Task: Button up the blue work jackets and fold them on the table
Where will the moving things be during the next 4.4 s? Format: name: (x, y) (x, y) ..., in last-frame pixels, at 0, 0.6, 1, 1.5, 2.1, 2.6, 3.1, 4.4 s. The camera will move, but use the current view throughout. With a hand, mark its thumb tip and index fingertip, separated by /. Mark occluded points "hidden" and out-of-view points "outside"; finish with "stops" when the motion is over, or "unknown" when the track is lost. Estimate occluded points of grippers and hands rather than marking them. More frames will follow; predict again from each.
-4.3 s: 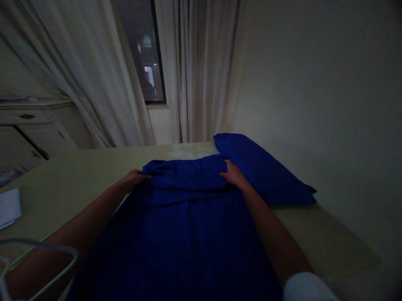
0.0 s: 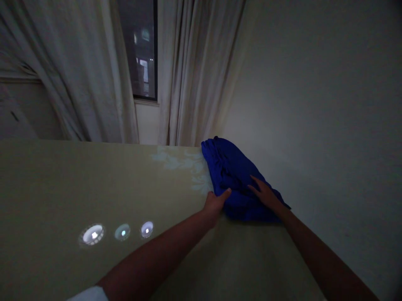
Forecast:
blue work jacket: (240, 177) (208, 211) (179, 211) (163, 190) (80, 156) (67, 155) stops
blue work jacket with neon stripes: hidden hidden hidden hidden hidden hidden outside (157, 272)
left hand: (230, 187)/(222, 188) (185, 205)/(187, 203) (194, 263)/(211, 241) (141, 228)/(161, 203) (83, 175)/(96, 157) (105, 155)/(107, 156) (113, 253)/(113, 228) outside
right hand: (248, 185)/(249, 176) (229, 248)/(221, 209) (236, 185)/(244, 176) (208, 177)/(216, 174) (121, 175)/(130, 163) (209, 204)/(207, 198) (219, 223)/(224, 198) (268, 235)/(241, 229)

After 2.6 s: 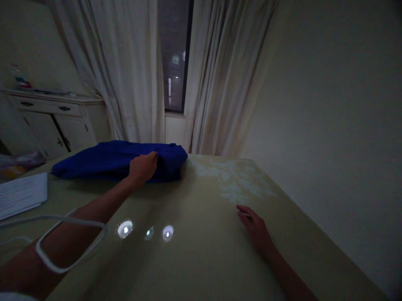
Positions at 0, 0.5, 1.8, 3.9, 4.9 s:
blue work jacket with neon stripes: hidden outside (203, 266) (197, 241) (207, 243)
left hand: (159, 161)/(157, 161) (164, 242)/(160, 223) outside/(151, 287) unknown
right hand: (242, 214)/(237, 207) (254, 233)/(255, 209) (313, 251)/(279, 243) (264, 207)/(268, 202) (266, 207)/(267, 204)

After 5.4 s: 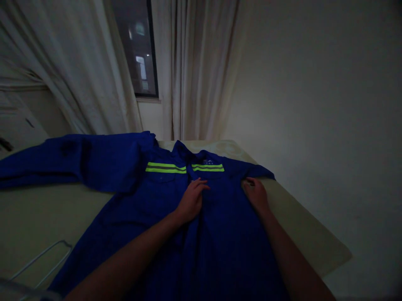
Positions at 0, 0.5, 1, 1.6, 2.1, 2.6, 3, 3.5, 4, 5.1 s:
left hand: (198, 195)/(210, 189) (201, 204)/(210, 207) (206, 204)/(215, 207) (202, 198)/(208, 196) (183, 172)/(188, 165) (184, 172)/(190, 169) (182, 174)/(190, 168) (181, 173)/(189, 167) (182, 173)/(189, 168) (184, 173)/(190, 171)
right hand: (245, 181)/(246, 178) (191, 172)/(189, 167) (194, 171)/(188, 166) (187, 172)/(186, 165) (188, 171)/(188, 166) (189, 169)/(187, 165) (190, 170)/(188, 167) (189, 170)/(188, 166) (188, 171)/(188, 170) (188, 174)/(187, 175)

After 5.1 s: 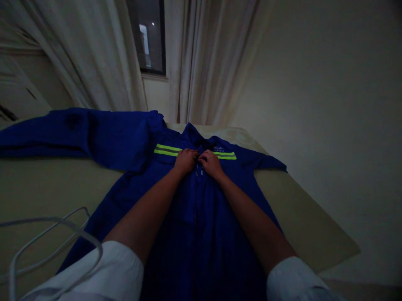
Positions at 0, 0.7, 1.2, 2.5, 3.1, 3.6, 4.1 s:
blue work jacket with neon stripes: (192, 219) (189, 223) (184, 230) (192, 218) (194, 211) (188, 222) (184, 224)
left hand: (194, 158)/(200, 157) (192, 157)/(198, 153) (192, 157)/(196, 151) (202, 149)/(199, 154) (206, 167)/(207, 164) (217, 263)/(219, 219) (219, 278)/(222, 228)
right hand: (199, 160)/(198, 161) (197, 172)/(198, 174) (199, 212)/(199, 215) (201, 193)/(200, 194) (199, 176)/(198, 176) (195, 164)/(195, 165) (194, 163)/(194, 163)

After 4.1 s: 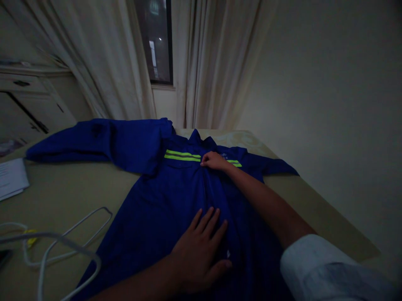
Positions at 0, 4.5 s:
blue work jacket with neon stripes: (195, 219) (197, 211)
left hand: (228, 266)/(230, 222) (198, 266)/(205, 250)
right hand: (202, 164)/(202, 163) (210, 162)/(212, 153)

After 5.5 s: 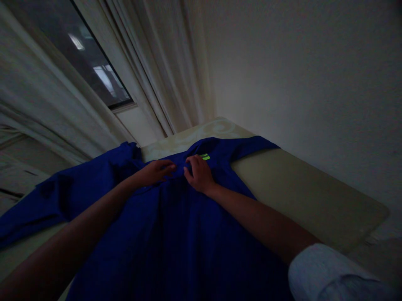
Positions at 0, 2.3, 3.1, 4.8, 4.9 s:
blue work jacket with neon stripes: (179, 230) (176, 236) (174, 239) (176, 244) (176, 244)
left hand: (174, 165)/(175, 168) (124, 179)/(128, 172) (120, 179)/(124, 179) (157, 200)/(162, 194) (150, 193)/(155, 190)
right hand: (185, 166)/(184, 160) (189, 177)/(186, 171) (188, 179)/(189, 171) (200, 158)/(204, 165) (205, 152)/(204, 161)

